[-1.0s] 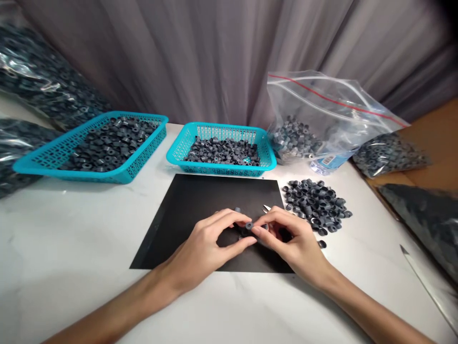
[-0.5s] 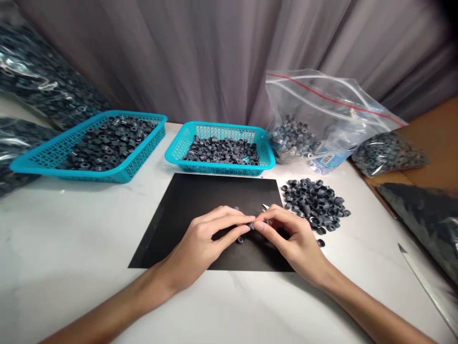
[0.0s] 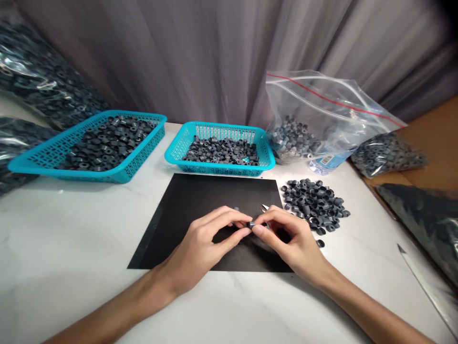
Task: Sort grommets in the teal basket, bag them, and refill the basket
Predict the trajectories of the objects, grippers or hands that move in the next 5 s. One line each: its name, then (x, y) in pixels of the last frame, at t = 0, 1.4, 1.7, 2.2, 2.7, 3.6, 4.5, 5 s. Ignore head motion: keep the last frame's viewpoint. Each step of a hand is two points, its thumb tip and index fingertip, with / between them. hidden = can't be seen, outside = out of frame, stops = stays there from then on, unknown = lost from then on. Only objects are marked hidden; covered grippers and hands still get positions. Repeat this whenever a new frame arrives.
clear zip bag partly filled with grommets: (316, 118) (316, 118) (316, 118) (316, 118) (316, 118) (316, 118) (316, 118) (295, 121)
dark grey rubber grommet: (251, 225) (242, 216) (243, 217) (240, 216) (239, 214) (225, 218) (232, 210) (217, 205)
dark grey rubber grommet: (240, 241) (240, 241) (240, 241) (240, 241) (241, 239) (246, 233) hidden hidden
dark grey rubber grommet: (236, 208) (236, 208) (236, 208) (236, 208) (236, 208) (236, 208) (240, 197) hidden
dark grey rubber grommet: hidden hidden (258, 231) (251, 241) (252, 239) (258, 236) hidden hidden
left hand: (245, 232)/(253, 225) (239, 213)/(249, 215) (241, 212)/(251, 218) (242, 214)/(245, 214) (237, 210)/(246, 210) (229, 208)/(238, 212) (233, 213)/(234, 216) (227, 205)/(224, 215)
right hand: (255, 226)/(253, 232) (265, 227)/(267, 226) (258, 237)/(254, 230) (247, 247)/(245, 234) (250, 241)/(251, 244) (256, 238)/(252, 237) (244, 198)/(242, 201) (317, 93)/(310, 99)

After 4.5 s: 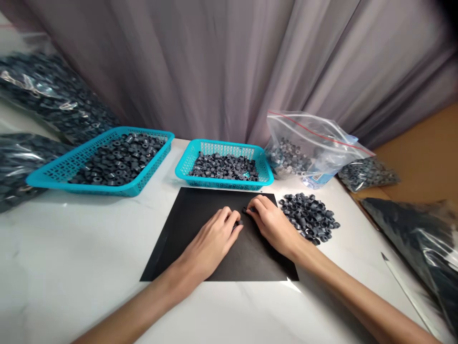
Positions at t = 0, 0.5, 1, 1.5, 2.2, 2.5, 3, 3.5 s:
teal plastic basket of grommets: (225, 165) (225, 165) (225, 165) (225, 165) (225, 165) (225, 165) (225, 165) (215, 163)
clear zip bag partly filled with grommets: (306, 146) (292, 145) (305, 144) (301, 146) (291, 140) (293, 131) (284, 126) (284, 128)
dark grey rubber grommet: (238, 222) (226, 217) hidden hidden hidden hidden hidden hidden
left hand: (239, 225)/(240, 228) (236, 217)/(232, 226) (312, 119)/(305, 127) (306, 134)/(301, 138) (293, 114)/(286, 123) (283, 119)/(278, 120) (267, 123)/(264, 117) (191, 178)/(189, 170)
right hand: (248, 211)/(247, 214) (308, 126)/(303, 129) (322, 122)/(311, 121) (331, 131)/(336, 111) (320, 133)/(321, 123) (339, 120)/(332, 125) (334, 75)/(328, 76) (319, 86)/(326, 70)

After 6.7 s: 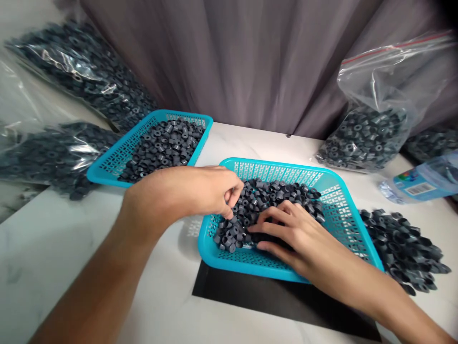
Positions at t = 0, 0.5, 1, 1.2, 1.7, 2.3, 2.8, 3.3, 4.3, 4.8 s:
left hand: (227, 212)/(226, 208) (230, 225)/(226, 228) unknown
right hand: (263, 242)/(251, 234) (277, 217)/(278, 225) (295, 207)/(291, 204) (280, 208)/(283, 204) (295, 209)/(285, 214) (298, 205)/(288, 201) (273, 205)/(268, 202) (274, 199)/(270, 201) (257, 232)/(246, 241) (253, 227)/(250, 230)

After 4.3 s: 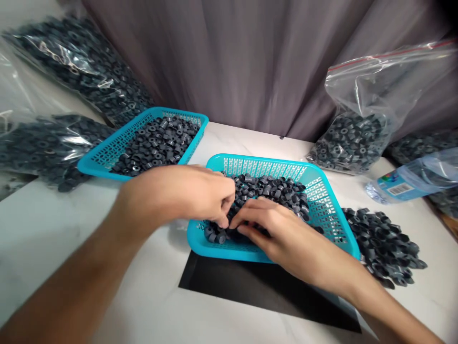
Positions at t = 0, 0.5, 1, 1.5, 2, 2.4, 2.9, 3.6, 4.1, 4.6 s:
left hand: (221, 220)/(217, 221) (212, 201)/(213, 203) unknown
right hand: (244, 225)/(234, 234) (242, 221)/(239, 224) (240, 218)/(236, 224) (254, 196)/(259, 195) (261, 198)/(263, 195) (281, 191)/(278, 192) (275, 197)/(283, 198) (261, 209)/(266, 211) (249, 202)/(250, 205) (265, 189)/(266, 189)

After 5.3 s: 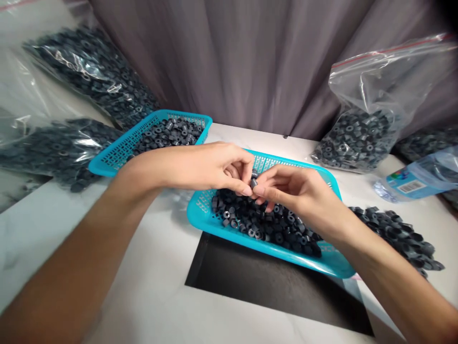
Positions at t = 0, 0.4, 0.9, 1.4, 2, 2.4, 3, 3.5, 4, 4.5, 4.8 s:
dark grey rubber grommet: (253, 183) (265, 171) (264, 182) hidden hidden hidden hidden hidden hidden hidden hidden
left hand: (253, 191)/(246, 190) (266, 181)/(257, 177) (262, 179)/(255, 178) (233, 206)/(239, 201) (230, 191)/(227, 194) (230, 191)/(229, 193) (260, 182)/(255, 182) (266, 177)/(253, 178) (263, 180)/(255, 183) (264, 185)/(260, 187) (260, 179)/(256, 181)
right hand: (254, 189)/(254, 191) (259, 180)/(261, 180) (265, 182)/(268, 184) (282, 188)/(280, 183) (281, 182)/(280, 184) (260, 193)/(258, 191) (262, 182)/(260, 180) (263, 179)/(262, 181) (258, 185)/(260, 171) (268, 180)/(266, 179) (273, 173)/(272, 172)

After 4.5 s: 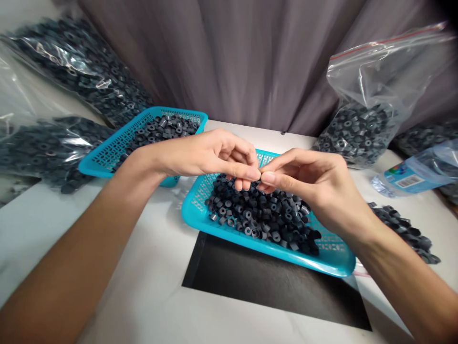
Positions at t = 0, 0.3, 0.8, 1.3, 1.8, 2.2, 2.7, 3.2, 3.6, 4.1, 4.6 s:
dark grey rubber grommet: (260, 175) (257, 173) (262, 163) (260, 170) (232, 193) (225, 194) (224, 197) (230, 197) hidden hidden hidden
left hand: (261, 183)/(256, 185) (256, 177)/(252, 179) (267, 176)/(259, 167) (266, 173)/(254, 180) (236, 201)/(226, 195) (230, 205)/(234, 193) (222, 205)/(232, 195) (228, 209)/(233, 195) (231, 196)/(234, 193) (219, 192)/(221, 185) (217, 192)/(220, 190)
right hand: (264, 178)/(262, 177) (270, 170)/(269, 169) (265, 167)/(260, 171) (273, 161)/(272, 174) (258, 191)/(261, 197) (248, 201)/(243, 191) (240, 206)/(236, 208) (240, 205)/(237, 196) (250, 197)/(247, 193) (257, 198)/(249, 197) (234, 206)/(230, 209)

